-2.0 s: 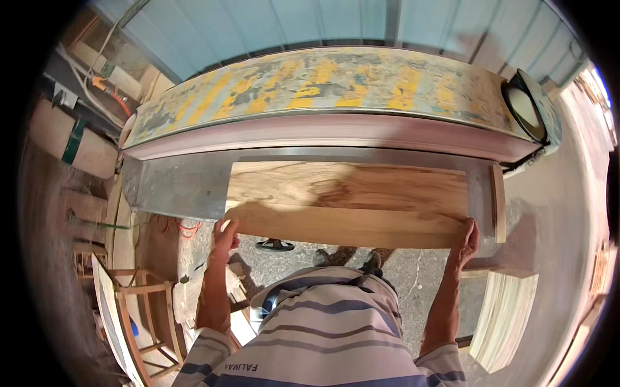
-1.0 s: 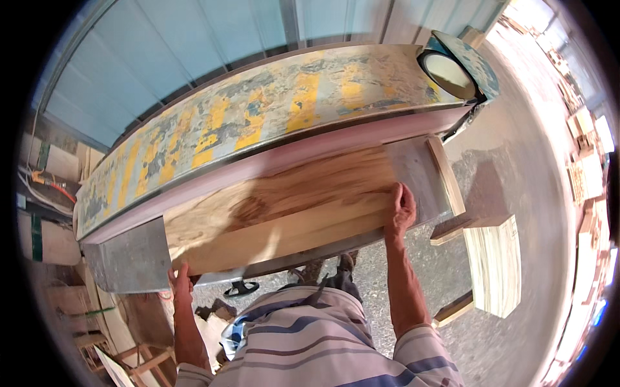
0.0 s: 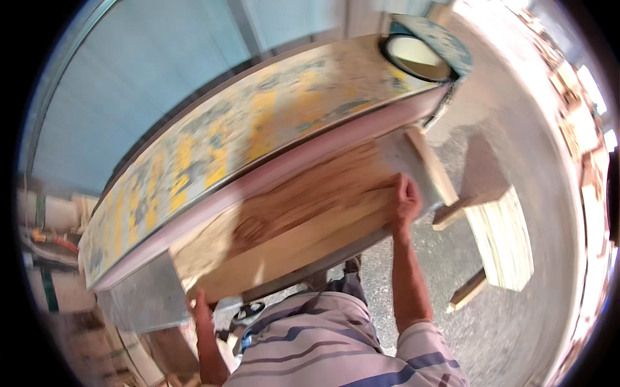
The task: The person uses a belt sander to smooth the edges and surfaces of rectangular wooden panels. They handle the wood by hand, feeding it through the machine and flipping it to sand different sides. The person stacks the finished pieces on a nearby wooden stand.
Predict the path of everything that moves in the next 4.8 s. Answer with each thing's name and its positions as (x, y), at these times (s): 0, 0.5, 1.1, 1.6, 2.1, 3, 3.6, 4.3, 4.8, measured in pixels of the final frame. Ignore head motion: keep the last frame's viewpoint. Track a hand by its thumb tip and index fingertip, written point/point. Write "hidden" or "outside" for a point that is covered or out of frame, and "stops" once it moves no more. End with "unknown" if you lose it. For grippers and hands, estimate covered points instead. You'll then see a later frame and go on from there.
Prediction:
rectangular wooden panel with carved grooves: (289, 223) (269, 231) (291, 220) (280, 225) (283, 230) (283, 227) (279, 226) (259, 266) (266, 248)
left hand: (199, 290)/(188, 292) (186, 294)/(176, 296) (198, 289)/(187, 291) (193, 294)/(185, 294) (204, 291)/(193, 293) (195, 293)/(186, 294) (188, 292)/(181, 294) (172, 321)/(171, 318) (152, 305)/(155, 291)
right hand: (403, 178)/(401, 178) (377, 193)/(377, 191) (404, 177)/(403, 179) (394, 184)/(391, 189) (408, 176)/(400, 179) (400, 181)/(394, 185) (386, 185)/(384, 185) (348, 223)/(356, 210) (401, 187)/(393, 179)

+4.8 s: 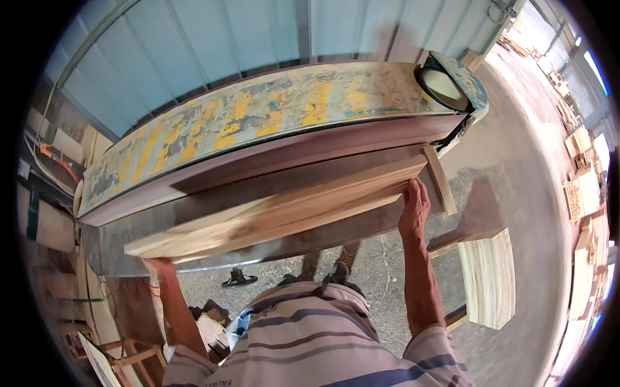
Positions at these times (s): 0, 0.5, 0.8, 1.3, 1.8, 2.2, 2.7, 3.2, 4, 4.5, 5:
rectangular wooden panel with carved grooves: (283, 215) (277, 219) (261, 223) (253, 227) (269, 221) (290, 214) (282, 213) (298, 225) (297, 222) (297, 209) (288, 205)
left hand: (142, 250)/(149, 239) (150, 245)/(157, 238) (148, 251)/(158, 244) (141, 241)/(137, 238) (137, 239)/(139, 238) (132, 246)/(135, 240) (167, 249)/(159, 238) (191, 244)/(186, 248) (195, 272)/(188, 273) (200, 250)/(190, 253) (185, 249)/(175, 251)
right hand: (414, 184)/(407, 178) (439, 180)/(431, 171) (437, 171)/(432, 164) (439, 171)/(437, 162) (236, 257)/(221, 233) (361, 207)/(370, 184) (391, 200)/(397, 183) (413, 205)/(410, 205) (412, 203)/(414, 200) (414, 186)/(410, 188) (396, 187)/(393, 188)

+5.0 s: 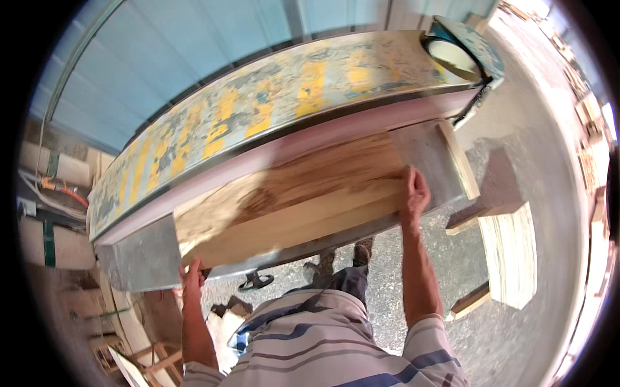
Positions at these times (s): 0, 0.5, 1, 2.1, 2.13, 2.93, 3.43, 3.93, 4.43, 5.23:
rectangular wooden panel with carved grooves: (294, 201) (270, 204) (315, 194) (317, 196) (319, 196) (316, 197) (323, 193) (316, 195) (316, 195) (294, 238)
left hand: (196, 258)/(188, 260) (180, 259)/(171, 263) (222, 252)/(210, 257) (216, 255)/(202, 259) (222, 253)/(207, 257) (221, 252)/(206, 256) (220, 253)/(206, 257) (218, 254)/(205, 257) (223, 250)/(211, 254) (196, 296)/(195, 297)
right hand: (411, 171)/(407, 171) (371, 184)/(373, 184) (444, 160)/(435, 164) (442, 163)/(432, 165) (449, 161)/(437, 163) (446, 163)/(436, 164) (451, 160)/(443, 161) (448, 160)/(440, 160) (451, 158)/(446, 157) (412, 203)/(413, 197)

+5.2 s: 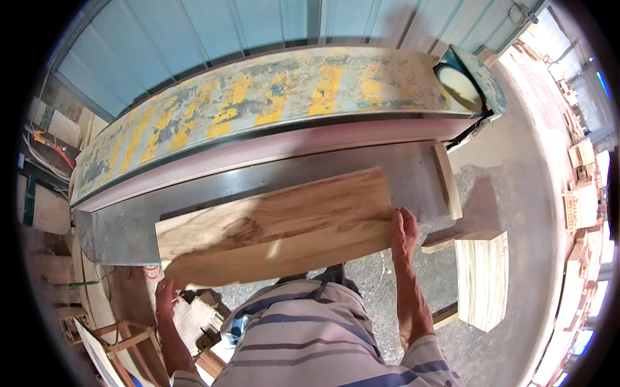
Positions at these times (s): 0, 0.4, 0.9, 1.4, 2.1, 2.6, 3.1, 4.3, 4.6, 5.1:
rectangular wooden panel with carved grooves: (279, 232) (273, 220) (285, 200) (287, 204) (254, 221) (268, 219) (305, 215) (325, 263) (301, 281) (372, 302)
left hand: (171, 279)/(170, 280) (160, 246)/(160, 246) (145, 222)/(154, 214) (141, 233)/(149, 218) (139, 256)/(150, 240) (154, 245)/(147, 236) (122, 239)/(126, 237) (229, 297)/(236, 286) (213, 305)/(225, 282) (306, 294)/(320, 273)
right hand: (398, 214)/(400, 208) (380, 202)/(385, 196) (402, 193)/(400, 186) (421, 186)/(417, 175) (458, 166)/(447, 157) (456, 173)/(442, 163) (457, 178)/(439, 166) (429, 261)/(429, 247) (437, 289)/(424, 283) (451, 339)/(441, 331)

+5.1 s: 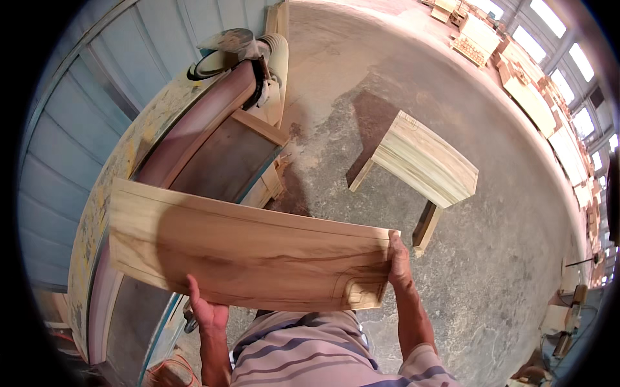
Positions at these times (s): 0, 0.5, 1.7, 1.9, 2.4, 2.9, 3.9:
rectangular wooden panel with carved grooves: (250, 256) (305, 228) (291, 201) (288, 199) (282, 197) (284, 201) (290, 200)
left hand: (187, 279)/(201, 261) (266, 226)/(270, 223) (270, 201)/(272, 207) (267, 199)/(269, 205) (260, 197)/(262, 203) unknown
right hand: (398, 233)/(383, 235) (433, 249)/(421, 241) (405, 234)/(392, 232) (402, 233)/(390, 232) (395, 231)/(384, 231) (395, 231)/(385, 231) (401, 238)/(390, 234)

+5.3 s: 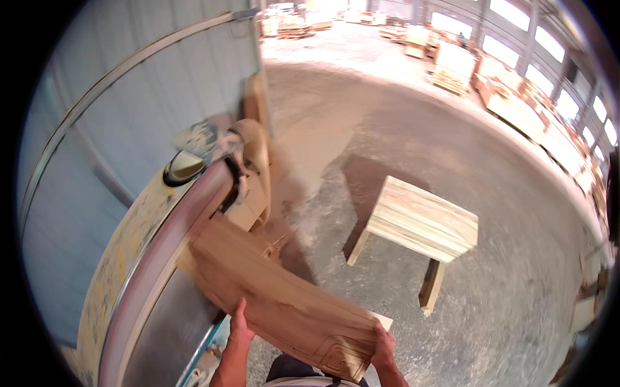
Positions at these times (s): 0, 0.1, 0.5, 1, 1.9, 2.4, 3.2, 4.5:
rectangular wooden panel with carved grooves: (279, 298) (276, 299) (291, 309) (318, 320) (360, 290) (332, 319) (324, 328) (350, 346)
left hand: (242, 300)/(250, 296) (238, 300)/(246, 297) (245, 307)/(258, 302) (234, 298)/(242, 297) (322, 318)/(316, 303) (298, 331)/(300, 317) (289, 330)/(291, 317) (318, 321)/(314, 306)
right hand: (378, 326)/(373, 324) (373, 326)/(370, 324) (384, 326)/(378, 324) (407, 333)/(398, 335) (447, 301)/(424, 285) (408, 307)/(392, 302) (354, 344)/(372, 327) (387, 349)/(388, 344)

